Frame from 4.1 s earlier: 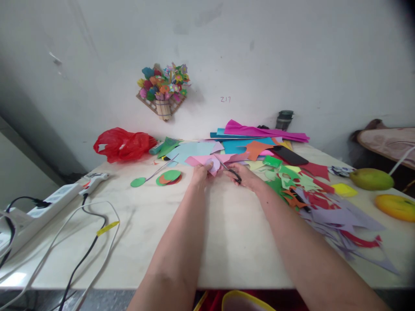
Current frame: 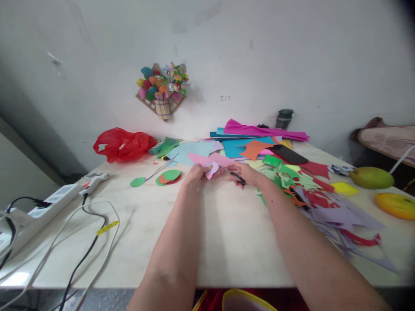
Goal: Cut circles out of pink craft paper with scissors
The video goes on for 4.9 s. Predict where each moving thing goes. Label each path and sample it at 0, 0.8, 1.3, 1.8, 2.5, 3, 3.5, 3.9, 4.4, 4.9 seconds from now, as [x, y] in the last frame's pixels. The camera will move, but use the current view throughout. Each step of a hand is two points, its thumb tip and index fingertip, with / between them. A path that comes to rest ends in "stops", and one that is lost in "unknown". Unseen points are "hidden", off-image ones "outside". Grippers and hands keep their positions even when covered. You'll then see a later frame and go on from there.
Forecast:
pink paper sheet: [211, 161] [219, 162] [220, 162] [220, 161] [219, 161] [221, 162] [223, 163] [226, 161] [220, 161] [218, 160]
right hand: [226, 179]/[226, 170] [225, 176]/[233, 179] [225, 176]/[233, 178] [227, 176]/[233, 178] [225, 180]/[232, 179] [225, 180]/[230, 179] [226, 180]/[231, 179] [225, 180]/[229, 179] [230, 183]/[232, 182] [234, 184]/[238, 182]

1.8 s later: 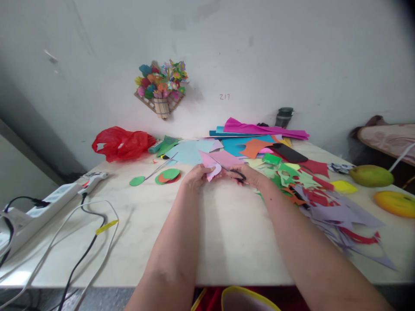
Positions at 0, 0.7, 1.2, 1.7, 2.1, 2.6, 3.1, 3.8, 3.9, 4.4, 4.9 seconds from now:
black-handled scissors: [233, 172] [234, 173] [234, 173] [234, 173] [234, 174] [234, 175] [237, 177] [238, 184] stops
lavender paper circle template: [215, 171] [214, 172] [214, 172] [213, 172] [211, 168] [206, 164] [208, 164] [216, 170] [217, 171] [221, 175] [219, 167]
left hand: [218, 169]/[219, 167] [217, 168]/[219, 167] [216, 170]/[218, 168] [217, 169]/[218, 169] [215, 164]/[213, 166] [208, 160]/[207, 165] [209, 161]/[208, 164] [221, 167]/[219, 170] [222, 168]/[220, 171] [225, 172]/[225, 173] [219, 161]/[222, 165]
right hand: [226, 174]/[233, 176] [224, 179]/[231, 178] [225, 179]/[230, 177] [225, 178]/[230, 178] [225, 179]/[229, 178] [230, 182]/[232, 180] [233, 183]/[238, 181] [226, 164]/[226, 167] [225, 166]/[229, 172] [224, 171]/[231, 175] [222, 166]/[224, 170]

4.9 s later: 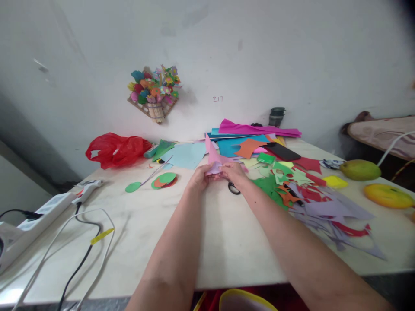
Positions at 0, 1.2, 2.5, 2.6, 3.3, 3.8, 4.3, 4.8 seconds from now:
black-handled scissors: [233, 187] [233, 187] [233, 184] [233, 181] [240, 174] [228, 173] [225, 173] [222, 172]
lavender paper circle template: [215, 168] [217, 164] [204, 164] [204, 165] [200, 165] [200, 164] [203, 163] [205, 163]
left hand: [214, 163]/[218, 167] [217, 161]/[217, 162] [209, 161]/[207, 162] [207, 161]/[204, 162] [202, 161]/[199, 160] [201, 160]/[199, 160] [203, 160]/[200, 158] [206, 159]/[204, 159]
right hand: [217, 168]/[220, 171] [219, 165]/[225, 169] [239, 188]/[232, 182] [238, 185]/[233, 182] [240, 182]/[240, 181] [227, 172]/[226, 179] [221, 173]/[223, 177] [215, 172]/[222, 176]

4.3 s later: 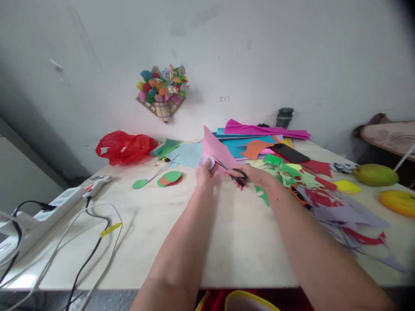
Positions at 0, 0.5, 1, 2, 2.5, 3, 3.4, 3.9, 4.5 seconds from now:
right hand: [227, 173]/[229, 178] [222, 171]/[228, 176] [221, 170]/[227, 176] [218, 171]/[226, 174] [219, 172]/[227, 174] [220, 173]/[227, 174] stops

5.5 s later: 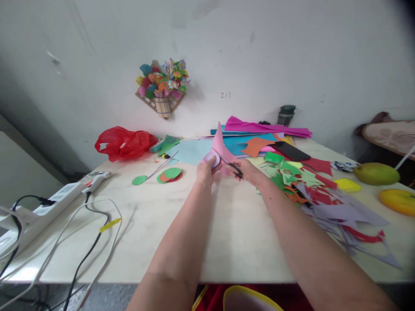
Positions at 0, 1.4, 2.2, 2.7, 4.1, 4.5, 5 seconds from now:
pink paper sheet: [222, 150] [223, 152] [223, 154] [223, 156] stops

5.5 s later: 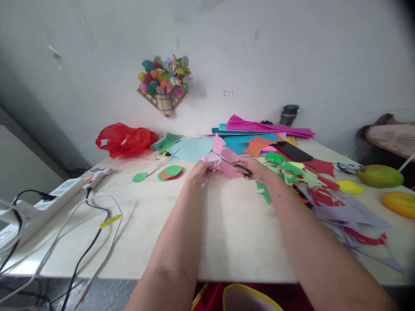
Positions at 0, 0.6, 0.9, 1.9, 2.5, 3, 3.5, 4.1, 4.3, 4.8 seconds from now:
black-handled scissors: [237, 166] [238, 168] [239, 168] [238, 169] [238, 169] [239, 166] [233, 177] stops
lavender paper circle template: [213, 160] [214, 161] [214, 162] [214, 163] [213, 164] [214, 162] [218, 165] [224, 168] [225, 164] [224, 162]
left hand: [219, 162]/[216, 163] [219, 165]/[216, 164] [219, 165]/[216, 164] [218, 167]/[219, 165] [217, 168]/[218, 166] [220, 164]/[217, 164] [225, 166]/[222, 164] [233, 173]/[232, 165] [230, 165]/[226, 165] [228, 160]/[227, 161]
right hand: [232, 170]/[231, 165] [235, 174]/[232, 167] [234, 174]/[231, 167] [233, 173]/[231, 168] [234, 174]/[231, 168] [233, 169]/[234, 168] [232, 175]/[230, 173] [229, 167]/[232, 169] [229, 162]/[231, 165] [227, 159]/[226, 162]

